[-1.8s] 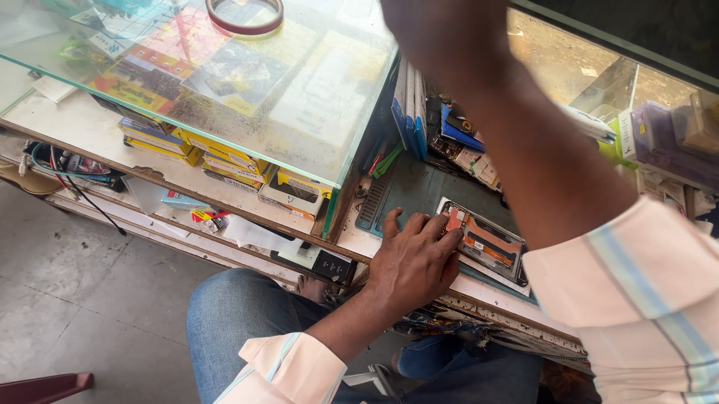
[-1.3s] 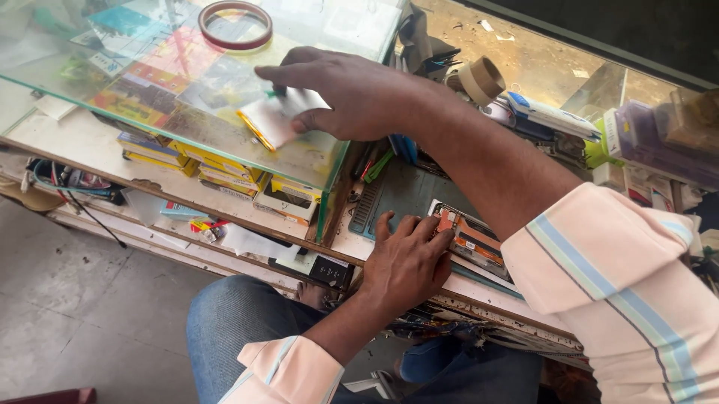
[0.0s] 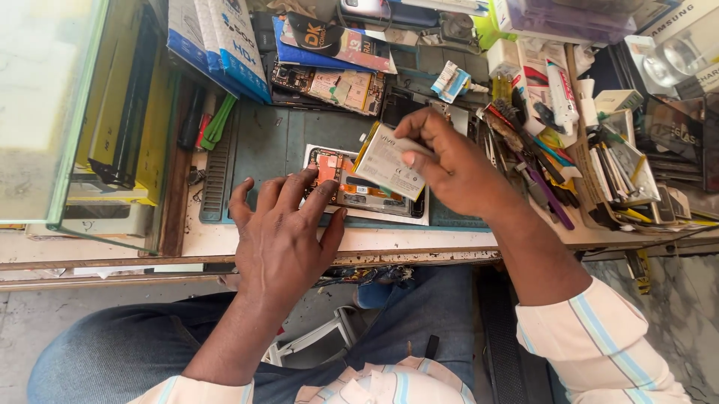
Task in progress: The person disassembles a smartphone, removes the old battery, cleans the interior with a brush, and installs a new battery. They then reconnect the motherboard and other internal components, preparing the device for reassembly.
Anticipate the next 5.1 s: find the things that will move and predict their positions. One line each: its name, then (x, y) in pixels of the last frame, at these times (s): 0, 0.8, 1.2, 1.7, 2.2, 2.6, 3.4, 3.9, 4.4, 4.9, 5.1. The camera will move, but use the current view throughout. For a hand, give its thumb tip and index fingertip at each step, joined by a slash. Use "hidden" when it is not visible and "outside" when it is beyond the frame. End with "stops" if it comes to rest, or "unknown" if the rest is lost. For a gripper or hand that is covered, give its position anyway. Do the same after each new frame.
white Vivo phone battery with yellow edge: (392, 163) (380, 177) (377, 184) stops
right hand: (405, 157)/(399, 138) (386, 168)/(376, 147) (385, 176)/(373, 154) (384, 180)/(377, 158) (383, 194)/(380, 160) (380, 196)/(383, 168) (385, 202)/(382, 189) (389, 204)/(379, 176) (425, 182)/(383, 185) (440, 193)/(389, 198) (412, 204)/(385, 192)

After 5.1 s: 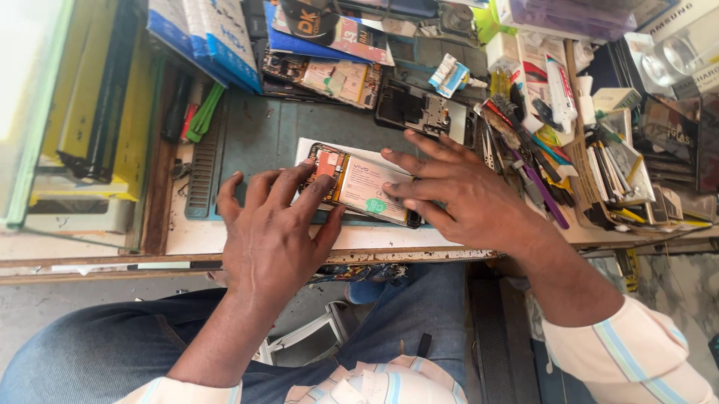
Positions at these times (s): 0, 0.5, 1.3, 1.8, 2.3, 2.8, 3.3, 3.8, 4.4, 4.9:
white Vivo phone battery with yellow edge: (375, 187) (374, 188) (358, 198) stops
left hand: (333, 210)/(324, 181) (333, 210)/(322, 175) (341, 229)/(337, 197) (338, 230)/(333, 197) (339, 229)/(334, 200) (338, 229)/(334, 196) (339, 228)/(332, 199) (339, 230)/(333, 198) (336, 231)/(330, 197) (341, 232)/(309, 170)
right hand: (411, 204)/(383, 190) (387, 204)/(363, 192) (355, 182)/(344, 166) (354, 181)/(338, 171) (361, 180)/(332, 170) (356, 181)/(342, 167) (355, 180)/(332, 169) (348, 177)/(337, 164) (345, 174)/(330, 164) (338, 168)/(346, 158)

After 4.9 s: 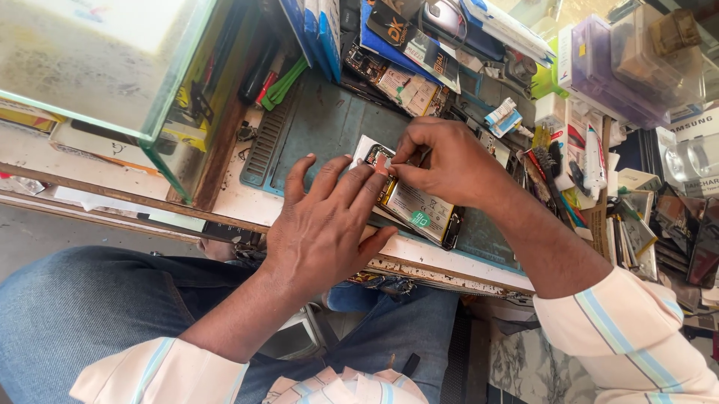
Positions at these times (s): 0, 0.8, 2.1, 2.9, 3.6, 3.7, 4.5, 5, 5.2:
left hand: (391, 231)/(377, 166) (394, 230)/(378, 163) (392, 228)/(383, 181) (376, 276)/(373, 224) (372, 267)/(383, 216) (370, 263)/(383, 214) stops
right hand: (396, 171)/(405, 164) (398, 186)/(411, 178) (394, 165)/(398, 157) (386, 179)/(401, 166) (375, 164)/(393, 157) (378, 166)/(394, 160) (380, 176)/(395, 164) stops

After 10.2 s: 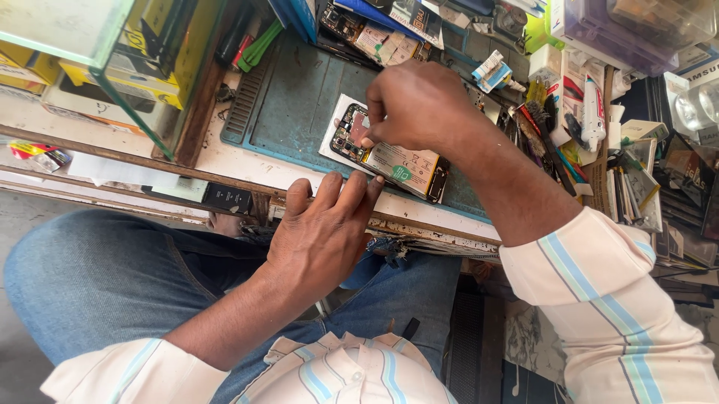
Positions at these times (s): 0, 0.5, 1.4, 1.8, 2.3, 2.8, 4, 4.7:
white Vivo phone battery with yellow edge: (404, 162) (404, 162) (417, 150) (420, 129) (417, 132) (413, 135) (411, 154) (408, 153)
opened smartphone with exposed motherboard: (391, 154) (391, 154) (405, 143) (408, 125) (431, 122) (403, 131) (400, 150) (397, 149)
left hand: (360, 233)/(372, 177) (363, 217)/(357, 171) (355, 194)/(333, 105) (356, 193)/(331, 107) (351, 196)/(330, 114) (353, 191)/(330, 116) (394, 172)/(412, 116) (395, 167)/(402, 125)
right hand: (371, 140)/(383, 126) (409, 152)/(410, 128) (414, 184)/(422, 125) (437, 151)/(425, 125) (469, 124)/(434, 127) (419, 169)/(421, 117) (414, 185)/(428, 113) (415, 179)/(418, 124)

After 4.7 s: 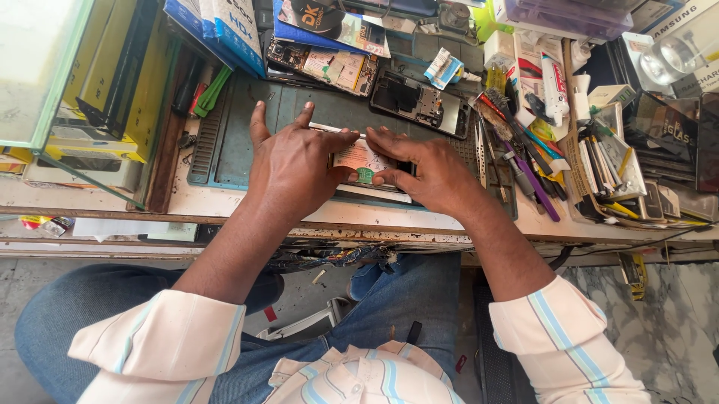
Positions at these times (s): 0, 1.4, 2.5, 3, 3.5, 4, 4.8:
left hand: (353, 176)/(353, 137) (352, 172)/(365, 151) (354, 180)/(352, 144) (355, 179)/(350, 145) (355, 178)/(349, 144) (349, 179)/(342, 143) (353, 180)/(348, 143)
right hand: (373, 184)/(367, 133) (391, 184)/(390, 144) (379, 185)/(379, 139) (380, 183)/(381, 139) (382, 183)/(384, 139) (375, 186)/(377, 139) (406, 170)/(403, 133)

